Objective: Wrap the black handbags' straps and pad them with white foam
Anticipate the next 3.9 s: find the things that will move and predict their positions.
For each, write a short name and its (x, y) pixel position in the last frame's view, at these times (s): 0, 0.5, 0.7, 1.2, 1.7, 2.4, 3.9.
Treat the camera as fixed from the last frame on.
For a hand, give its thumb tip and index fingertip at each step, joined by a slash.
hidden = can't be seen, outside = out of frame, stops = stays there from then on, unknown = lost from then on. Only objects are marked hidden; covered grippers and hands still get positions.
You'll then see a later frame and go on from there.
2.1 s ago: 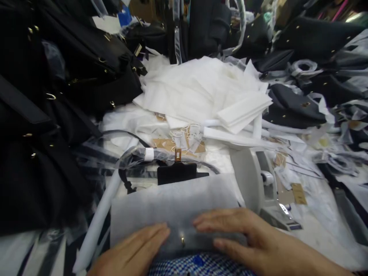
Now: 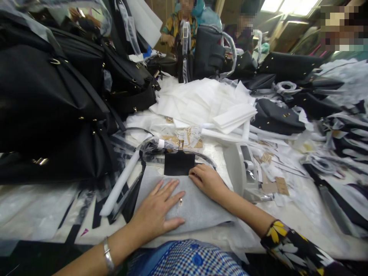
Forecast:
black handbag with gold clasp: (179, 190) (179, 198) (178, 200) (177, 201) (178, 199) stops
thin translucent foam sheet: (184, 201) (186, 203) (181, 203) (177, 209) (177, 205) stops
left hand: (181, 222)/(185, 192) (182, 222)/(185, 195) (183, 222)/(184, 199) (177, 229)/(186, 221) (178, 227)/(183, 222) (180, 225)/(186, 214) (172, 226)/(188, 217)
right hand: (191, 176)/(190, 176) (182, 165)/(178, 164) (188, 206)/(179, 208) (188, 208)/(179, 207) (182, 206)/(180, 208) (196, 228)/(186, 206) (221, 139)/(224, 137)

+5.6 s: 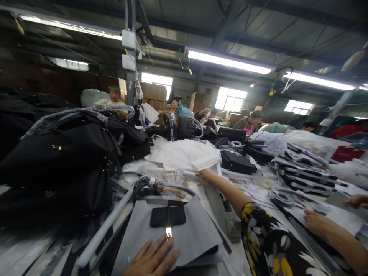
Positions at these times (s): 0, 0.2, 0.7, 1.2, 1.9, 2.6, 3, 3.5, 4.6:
black handbag with gold clasp: (168, 228) (168, 229) (168, 230) (166, 228) (164, 224) (169, 231) (167, 230) (167, 235) (168, 200)
thin translucent foam sheet: (168, 236) (168, 237) (168, 236) (141, 222) (137, 221) (142, 222) (140, 222) (142, 226) (157, 197)
folded white foam pad: (206, 162) (206, 162) (200, 163) (165, 240) (170, 234) (171, 237) (169, 239) (168, 236) (161, 193)
left hand: (159, 265)/(178, 254) (159, 265)/(178, 254) (161, 267)/(179, 254) (155, 275)/(174, 261) (160, 270)/(174, 257) (169, 271)/(180, 247) (163, 262)/(181, 242) (171, 267)/(179, 236) (153, 223)/(154, 198)
right hand: (196, 173)/(196, 171) (196, 173)/(196, 170) (197, 163)/(198, 164) (165, 265)/(155, 247) (167, 255)/(162, 230) (170, 255)/(163, 238) outside outside (197, 232)/(194, 232)

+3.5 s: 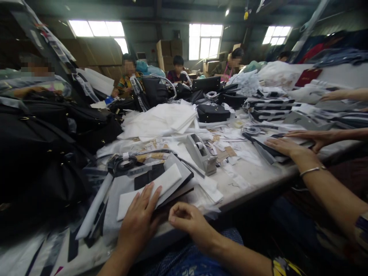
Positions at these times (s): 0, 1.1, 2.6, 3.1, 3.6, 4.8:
black handbag with gold clasp: (149, 190) (142, 165) (142, 165) (145, 181) (139, 195) (140, 190)
thin translucent foam sheet: (122, 193) (129, 166) (130, 162) (117, 194) (104, 210) (104, 208)
folded white foam pad: (149, 191) (129, 162) (129, 159) (143, 187) (138, 200) (140, 196)
translucent wrapping strip: hidden (177, 162) (175, 174) (162, 169) (167, 162) (168, 186)
left hand: (160, 208)/(160, 187) (133, 187)/(122, 169) (134, 186)/(121, 169) (150, 196)/(160, 180) (142, 212)/(155, 194) (151, 208)/(155, 191)
right hand: (167, 220)/(171, 220) (174, 179)/(173, 180) (149, 193)/(150, 175) (167, 175)/(155, 172) (148, 166)/(153, 160) (178, 194)/(165, 194)

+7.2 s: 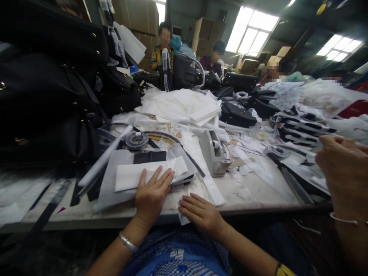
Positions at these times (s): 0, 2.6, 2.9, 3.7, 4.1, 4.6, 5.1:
piece of clear tape: hidden (220, 150) (232, 162) (220, 172) (173, 165) (172, 164) hidden
right hand: (189, 214)/(179, 209) (223, 144)/(222, 148) (237, 158)/(234, 161) (223, 178)/(217, 178) (176, 168)/(179, 167) (171, 162)/(173, 157) (168, 151)/(169, 148)

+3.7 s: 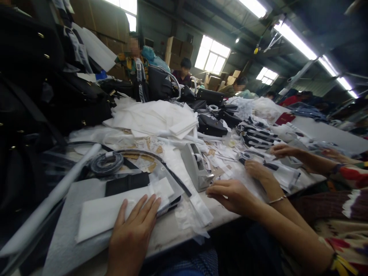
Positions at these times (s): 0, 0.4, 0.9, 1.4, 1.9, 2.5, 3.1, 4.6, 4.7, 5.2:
black handbag with gold clasp: (127, 196) (126, 196) (125, 194) (125, 193) (128, 195) (127, 198) (131, 200) (120, 186) (119, 186) (120, 177)
thin translucent foam sheet: (72, 216) (74, 223) (76, 222) (74, 216) (75, 216) (70, 217) (84, 201) (93, 193) (90, 195) (85, 187)
folded white foam pad: (125, 207) (124, 211) (127, 207) (127, 205) (130, 207) (129, 202) (132, 200) (107, 181) (105, 181) (105, 170)
translucent wrapping strip: (159, 191) (155, 187) (159, 190) (156, 186) (164, 192) (161, 190) (159, 196) (141, 165) (140, 164) (138, 159)
translucent wrapping strip: hidden hidden hidden hidden hidden hidden hidden (176, 178) (176, 178) (159, 194)
piece of clear tape: (207, 189) (157, 190) (155, 186) hidden hidden hidden hidden hidden hidden hidden
left hand: (151, 216)/(160, 199) (151, 215)/(161, 199) (154, 215)/(161, 199) (156, 215)/(160, 198) (154, 213)/(161, 200) (133, 232)/(142, 210) (101, 236)/(124, 215) (94, 220)/(86, 202) (96, 218)/(86, 200) (96, 212)/(85, 192)
right hand: (211, 196)/(204, 197) (161, 194)/(164, 191) (153, 184)/(155, 178) (149, 170)/(150, 166) (148, 180)/(145, 173) (165, 210)/(153, 201) (143, 246)/(142, 244) (171, 200)/(172, 194) (171, 196)/(172, 198) (152, 237)/(146, 240)

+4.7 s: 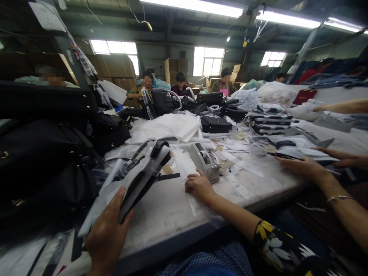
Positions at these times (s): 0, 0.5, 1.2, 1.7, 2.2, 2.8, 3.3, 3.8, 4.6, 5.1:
black handbag with gold clasp: (141, 181) (140, 174) (152, 182) (155, 194) (158, 198) (163, 198) (164, 198) (165, 198) (168, 194) (170, 196)
thin translucent foam sheet: (124, 188) (120, 182) (129, 186) (128, 200) (132, 201) (139, 200) stops
folded white foam pad: (131, 178) (130, 170) (141, 177) (159, 197) (164, 200) (170, 203) (170, 202) (171, 199) (171, 198) (174, 199)
translucent wrapping strip: (153, 164) (150, 160) (165, 165) (181, 193) (186, 194) (187, 197) (188, 198) (187, 194) (188, 194) (191, 197)
translucent wrapping strip: (187, 175) (170, 183) (170, 187) (163, 165) (150, 178) (140, 171) (135, 169) (142, 213) (147, 211) (148, 212)
left hand: (130, 205)/(121, 189) (129, 200)/(120, 184) (140, 202)/(138, 188) (148, 223)/(159, 211) (151, 231)/(162, 218) (156, 228)/(168, 217) (156, 228)/(168, 216) (152, 236)/(156, 220) (132, 231)/(142, 225) (143, 231)/(155, 216)
right hand: (185, 191)/(186, 192) (168, 213)/(165, 218) (148, 224)/(142, 206) (162, 171)/(160, 175) (144, 174)/(149, 178) (138, 169)/(137, 169) (137, 156)/(135, 157) (149, 234)/(134, 239) (152, 252)/(141, 252) (153, 275)/(141, 273)

